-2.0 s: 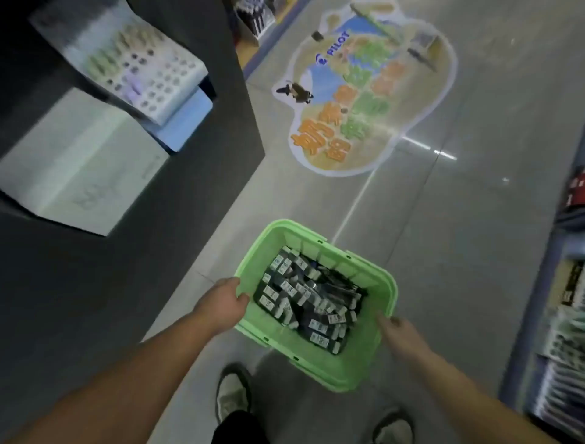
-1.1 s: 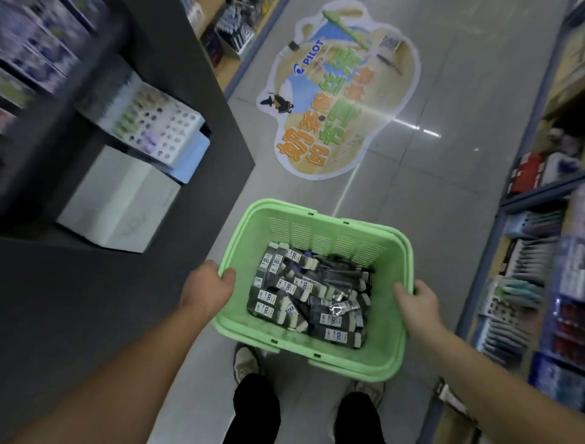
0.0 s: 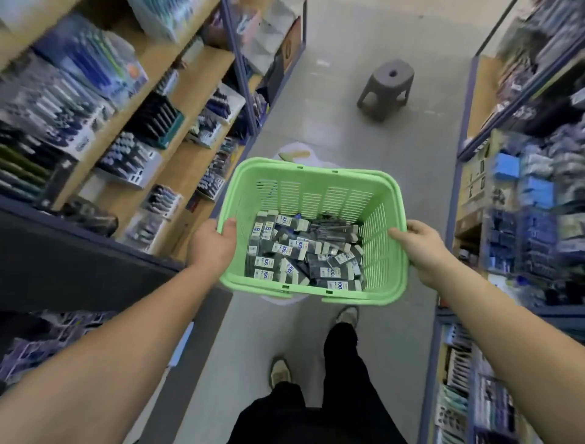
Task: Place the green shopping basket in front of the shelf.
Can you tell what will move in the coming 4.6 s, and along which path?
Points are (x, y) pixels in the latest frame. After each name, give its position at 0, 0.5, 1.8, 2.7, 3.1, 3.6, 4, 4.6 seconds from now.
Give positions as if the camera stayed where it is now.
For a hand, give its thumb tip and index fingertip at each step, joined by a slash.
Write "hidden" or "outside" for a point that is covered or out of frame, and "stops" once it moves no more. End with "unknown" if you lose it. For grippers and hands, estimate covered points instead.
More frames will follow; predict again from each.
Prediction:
green shopping basket: (313, 233) (348, 108) outside outside outside (319, 9) (319, 53) (315, 60)
left hand: (231, 216)/(226, 235) (278, 100)/(273, 118) outside outside outside (309, 29)/(312, 39) (313, 73)/(314, 76) (309, 75)/(309, 79)
right hand: (390, 230)/(390, 228) (412, 97)/(409, 98) outside outside outside outside (315, 35)/(322, 34) (314, 43)/(316, 44)

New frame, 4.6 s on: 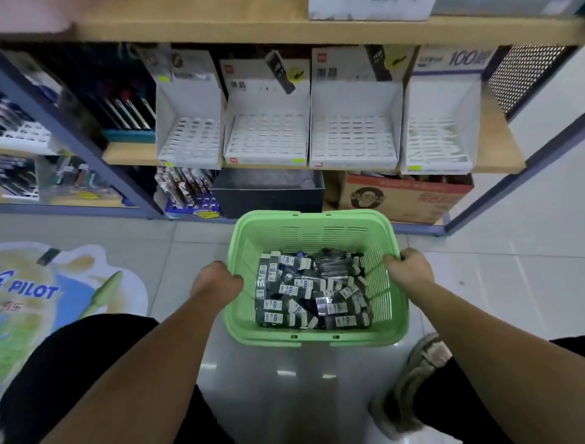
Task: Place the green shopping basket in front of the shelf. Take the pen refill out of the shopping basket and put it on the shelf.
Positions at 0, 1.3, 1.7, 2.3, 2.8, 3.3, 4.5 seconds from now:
bunch of pen refill cases: hidden hidden (306, 288) (306, 254) (344, 150) (393, 149) (406, 127)
pen refill case: hidden hidden hidden (326, 238) (378, 194) (406, 182) (474, 146)
left hand: (236, 279)/(229, 282) (296, 306)/(301, 274) (305, 301)/(299, 285) (308, 261)/(299, 258) (349, 172)/(344, 171) (415, 155)/(403, 168) (431, 142)/(417, 147)
right hand: (388, 257)/(393, 263) (328, 290)/(331, 265) (328, 285)/(332, 274) (329, 249)/(329, 240) (385, 211)/(383, 197) (424, 196)/(431, 168) (465, 139)/(475, 130)

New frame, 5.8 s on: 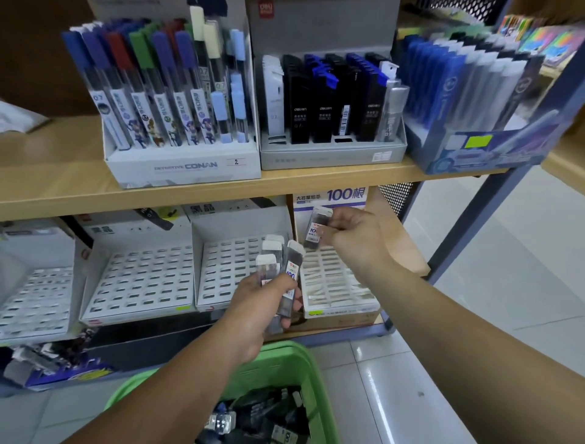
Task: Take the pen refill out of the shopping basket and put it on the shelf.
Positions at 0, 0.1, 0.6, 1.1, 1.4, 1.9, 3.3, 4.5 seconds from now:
bunch of pen refill cases: (279, 270) (279, 270) (282, 277) (279, 269) (280, 269) (270, 258) (294, 263) (297, 270)
pen refill case: hidden hidden hidden hidden hidden (297, 262) (335, 216) (332, 226)
left hand: (295, 282)/(296, 283) (295, 284)/(293, 283) (300, 292)/(295, 291) (304, 283)/(300, 284) (309, 281)/(297, 278) (308, 270)/(291, 263) (316, 275)/(300, 268) (322, 281)/(315, 281)
right hand: (318, 233)/(327, 230) (322, 233)/(332, 226) (314, 230)/(317, 217) (313, 224)/(318, 225) (308, 209)/(320, 220) (303, 228)/(309, 239) (340, 217)/(340, 213) (344, 218)/(340, 207)

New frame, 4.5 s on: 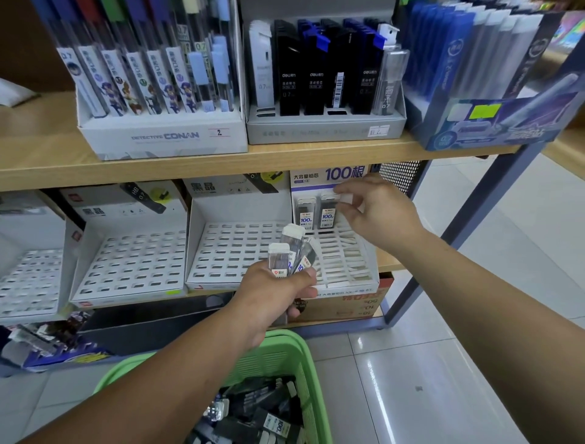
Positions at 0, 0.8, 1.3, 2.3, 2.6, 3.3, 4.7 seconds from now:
bunch of pen refill cases: (289, 255) (295, 237) (295, 245) (273, 233) (270, 242) (277, 249) hidden
pen refill case: hidden (340, 213) (351, 209) hidden hidden hidden hidden
pen refill case: hidden hidden hidden (299, 230) (321, 203) (309, 215) (308, 215)
left hand: (314, 267)/(307, 268) (321, 237)/(317, 249) (308, 251)/(308, 259) (293, 231)/(293, 233) (283, 245)/(281, 242) (293, 255)/(287, 254) (292, 253)/(295, 257)
right hand: (339, 203)/(336, 192) (356, 201)/(355, 199) (356, 201)/(353, 198) (310, 219)/(312, 206) (325, 188)/(324, 185) (315, 206)/(309, 196) (332, 205)/(335, 194)

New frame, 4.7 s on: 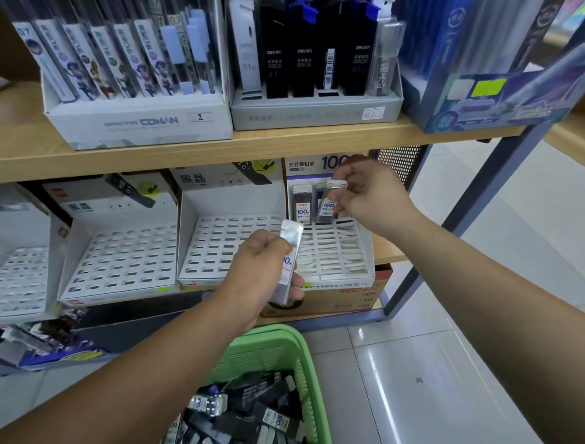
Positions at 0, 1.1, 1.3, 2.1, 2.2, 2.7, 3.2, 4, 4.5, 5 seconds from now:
pen refill case: (287, 260) (311, 230) (334, 212) (347, 202) stops
left hand: (286, 246)/(289, 250) (309, 241)/(311, 220) (320, 236)/(320, 220) (303, 259)/(302, 235) (303, 257)/(302, 235) (305, 258)/(303, 234) (308, 258)/(302, 233) (307, 263)/(303, 236) (301, 264)/(298, 240) (218, 379)/(215, 361)
right hand: (328, 195)/(330, 183) (322, 201)/(325, 195) (346, 199)/(350, 186) (355, 193)/(351, 183) (356, 193)/(352, 184) (353, 198)/(348, 191) (355, 190)/(357, 180) (346, 191)/(349, 174) (344, 189)/(350, 179) (242, 443)/(256, 421)

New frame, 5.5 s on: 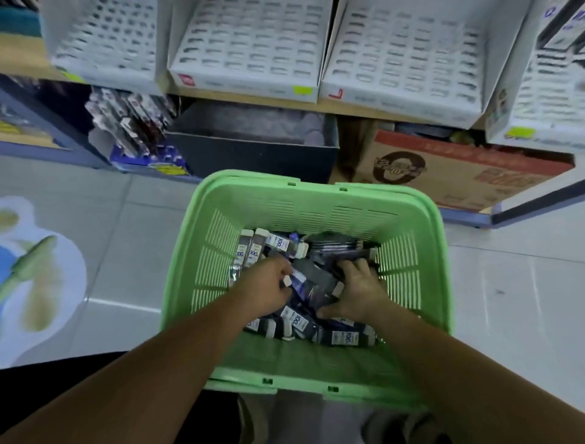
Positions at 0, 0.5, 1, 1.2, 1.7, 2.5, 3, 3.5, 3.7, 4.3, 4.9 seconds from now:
bunch of pen refill cases: hidden hidden (309, 279) (304, 278) (301, 246) (555, 114) (564, 28) (533, 17) (545, 22) (472, 47) (468, 56)
pen refill case: hidden hidden hidden hidden (375, 277) outside outside outside outside outside outside
left hand: (288, 290)/(289, 273) (317, 300)/(318, 257) (305, 301)/(301, 266) (294, 300)/(295, 272) (308, 262)/(307, 262) (549, 179)/(529, 156) (582, 66)/(552, 82) (564, 64)/(539, 85) (583, 56)/(540, 85) (488, 75)/(473, 72) (487, 78)/(463, 87)
right hand: (315, 315)/(338, 265) (324, 289)/(331, 276) (337, 285)/(341, 278) (340, 274)/(340, 269) (347, 254)/(344, 247) outside outside outside outside outside outside

